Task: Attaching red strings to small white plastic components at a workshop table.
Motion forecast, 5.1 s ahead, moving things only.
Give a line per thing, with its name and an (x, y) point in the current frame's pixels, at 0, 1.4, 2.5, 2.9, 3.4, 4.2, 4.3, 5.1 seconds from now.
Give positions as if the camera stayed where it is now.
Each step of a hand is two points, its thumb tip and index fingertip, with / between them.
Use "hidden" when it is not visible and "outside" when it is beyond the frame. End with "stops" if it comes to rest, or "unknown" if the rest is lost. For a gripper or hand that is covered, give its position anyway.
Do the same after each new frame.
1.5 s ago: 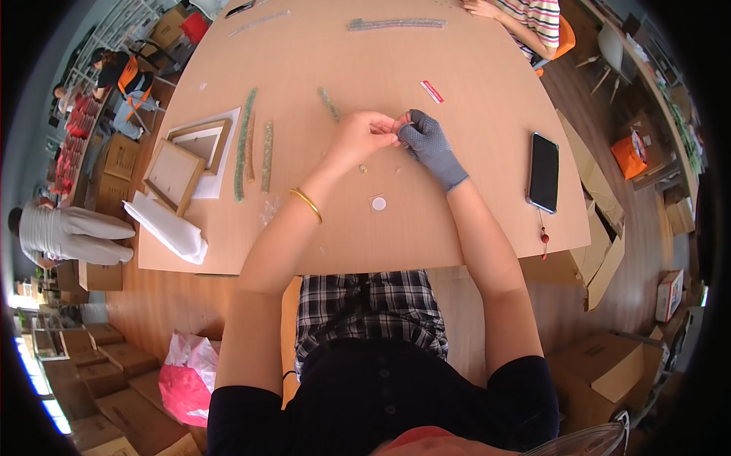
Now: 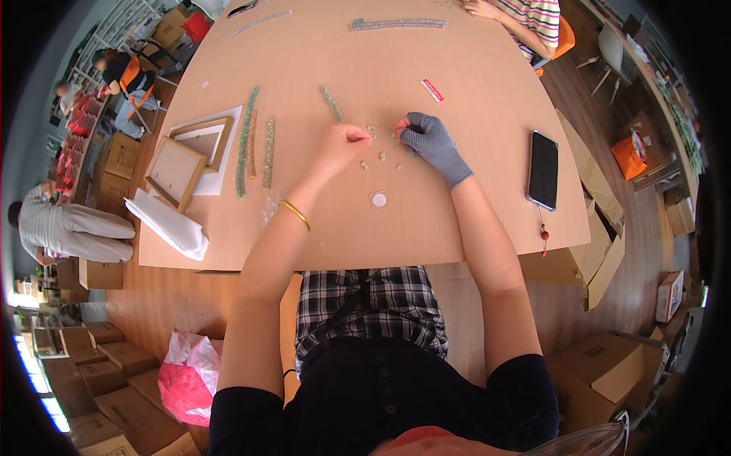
left hand: (370, 142)/(368, 140) (341, 155)/(338, 154) (390, 133)/(390, 131) (335, 137)/(331, 136) (370, 123)/(368, 119) (327, 134)/(324, 133) (333, 131)/(329, 129) (369, 120)/(369, 118)
right hand: (398, 133)/(396, 132) (398, 134)/(397, 131) (398, 128)/(397, 128) (403, 118)/(399, 117) (380, 113)/(380, 116) (391, 119)/(384, 117) (391, 118)/(385, 115) (379, 112)/(376, 109)

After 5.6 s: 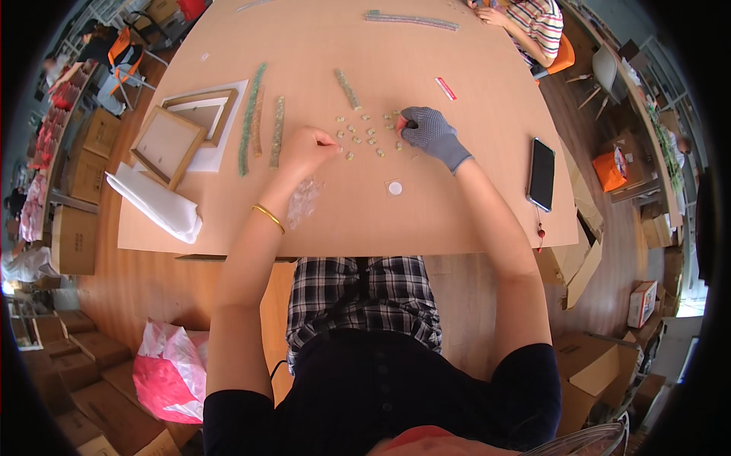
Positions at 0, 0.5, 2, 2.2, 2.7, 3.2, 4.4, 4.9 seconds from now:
white disc in clear square holder: (395, 188) (395, 188) (395, 188) (395, 188) (401, 194) (402, 195) (421, 214) (426, 210)
pile of clear plastic scraps: (303, 202) (303, 202) (296, 184) (296, 175) (290, 184) (291, 186) (288, 180) (287, 192)
left hand: (334, 149)/(330, 149) (406, 153)/(406, 150) (315, 189)/(313, 182) (308, 186)/(305, 179) (283, 175)/(282, 172) (310, 209)/(260, 174) (316, 182)/(287, 157) (303, 203)/(271, 165)
right hand: (402, 131)/(402, 129) (430, 110)/(428, 106) (413, 136)/(404, 131) (412, 141)/(409, 135) (403, 203)/(406, 190) (400, 201)/(407, 190) (410, 222)/(418, 208) (418, 218)/(426, 205)

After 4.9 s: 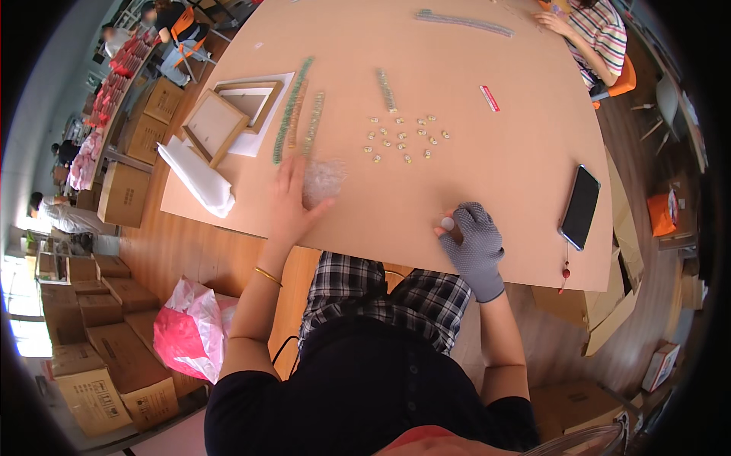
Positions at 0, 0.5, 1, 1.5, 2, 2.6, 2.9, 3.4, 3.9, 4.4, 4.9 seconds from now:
white disc in clear square holder: (447, 223) (459, 222) (462, 223) (461, 222) (461, 220) (465, 222) (467, 221) (462, 216) (470, 216) (466, 208) (468, 219)
pile of clear plastic scraps: (323, 182) (340, 180) (345, 183) (290, 184) stops
small white and yellow component: hidden hidden hidden hidden hidden (353, 163) (356, 164) (391, 186) (426, 208) (434, 217) (432, 218)
left hand: (331, 197)/(305, 156) (351, 210)/(344, 153) (356, 208)/(351, 154) (337, 165)/(329, 142) (328, 125)/(325, 116) (327, 180)/(327, 170) (344, 170)/(342, 159) (343, 168)/(348, 159) (420, 212)/(420, 204) (429, 226)/(430, 212) (426, 226)/(431, 214)
right hand: (441, 229)/(451, 218) (450, 228)/(459, 216) (451, 227)/(461, 216) (450, 227)/(461, 216) (451, 225)/(461, 215) (453, 227)/(463, 216) (455, 226)/(465, 215) (453, 223)/(464, 211) (459, 219)/(469, 212) (461, 211)/(464, 204) (468, 218)/(473, 217)

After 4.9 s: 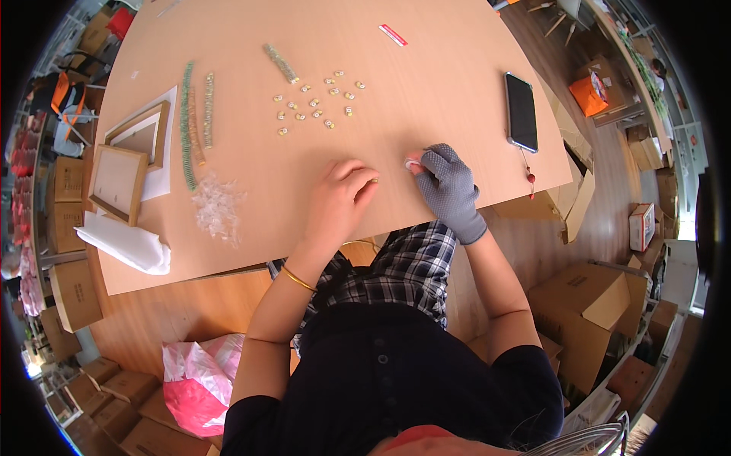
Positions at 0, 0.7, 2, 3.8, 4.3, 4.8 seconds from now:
white disc in clear square holder: (411, 163) (383, 173) (382, 176) (375, 188) (462, 104) (494, 98)
left hand: (374, 188)/(374, 173) (371, 190)/(369, 188) (372, 195)/(369, 193) (226, 185)/(238, 164) unknown
right hand: (414, 163)/(418, 160) (385, 172)/(395, 176) (386, 180)/(390, 177) (381, 188)/(380, 184) (461, 101)/(465, 106) (494, 100)/(489, 100)

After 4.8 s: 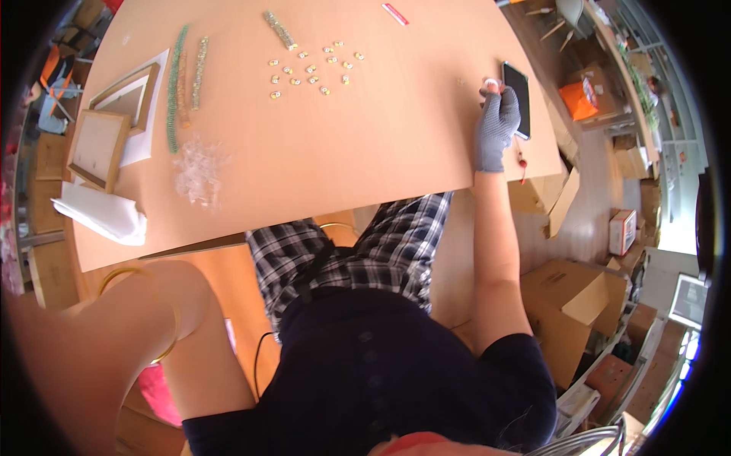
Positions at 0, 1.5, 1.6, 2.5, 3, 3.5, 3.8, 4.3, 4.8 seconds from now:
white disc in clear square holder: (490, 84) (389, 143) (388, 143) (388, 147) (389, 147) (396, 140) (389, 144) stops
small white and yellow component: (359, 56) hidden hidden (384, 153) stops
right hand: (490, 86)/(485, 86) (390, 142)/(397, 142) (390, 142)/(396, 142) (392, 150)/(396, 148) (389, 143)/(400, 149) (397, 140)/(402, 142) (391, 142)/(400, 147) stops

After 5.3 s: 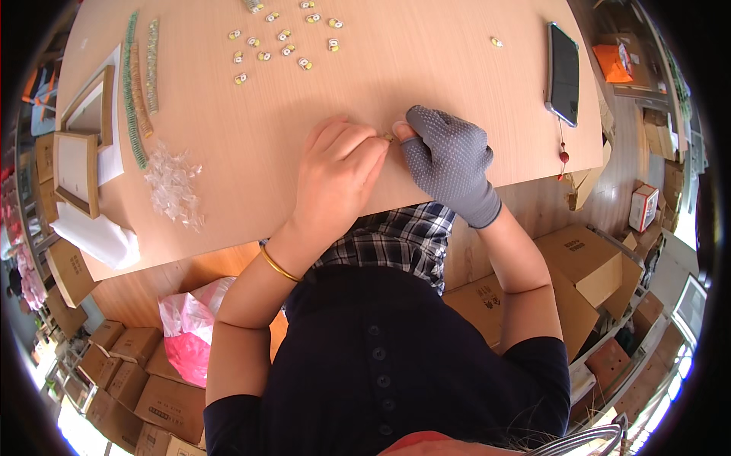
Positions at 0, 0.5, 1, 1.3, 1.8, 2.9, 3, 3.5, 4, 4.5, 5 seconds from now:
white disc in clear square holder: (400, 127) (400, 124) (411, 124) (443, 74) (523, 39) (401, 119) (401, 119) (398, 121) (393, 122) (400, 119) (400, 117)
small white and yellow component: (388, 137) (388, 133) (431, 96) (459, 74) (505, 41) stops
small white and yellow component: (332, 44) (332, 44) (332, 44) (332, 44) hidden (390, 131) (390, 131) (390, 132) (388, 135) (391, 130) (392, 130)
left hand: (382, 151)/(380, 146) (381, 149)/(379, 144) (381, 143)/(377, 143) (372, 131)/(368, 120) (330, 54)/(335, 47) (380, 141)/(378, 140) (381, 143)/(379, 141) (381, 141)/(379, 138) (378, 139)/(377, 138) (383, 142)/(380, 142) (384, 137)/(381, 139)
right hand: (402, 132)/(408, 129) (402, 123)/(410, 129) (413, 122)/(411, 122) (446, 75)/(448, 77) (518, 36)/(515, 38) (400, 116)/(415, 116) (400, 118)/(415, 120) (397, 119)/(411, 122) (392, 119)/(404, 121) (399, 119)/(411, 123) (401, 116)/(410, 118)

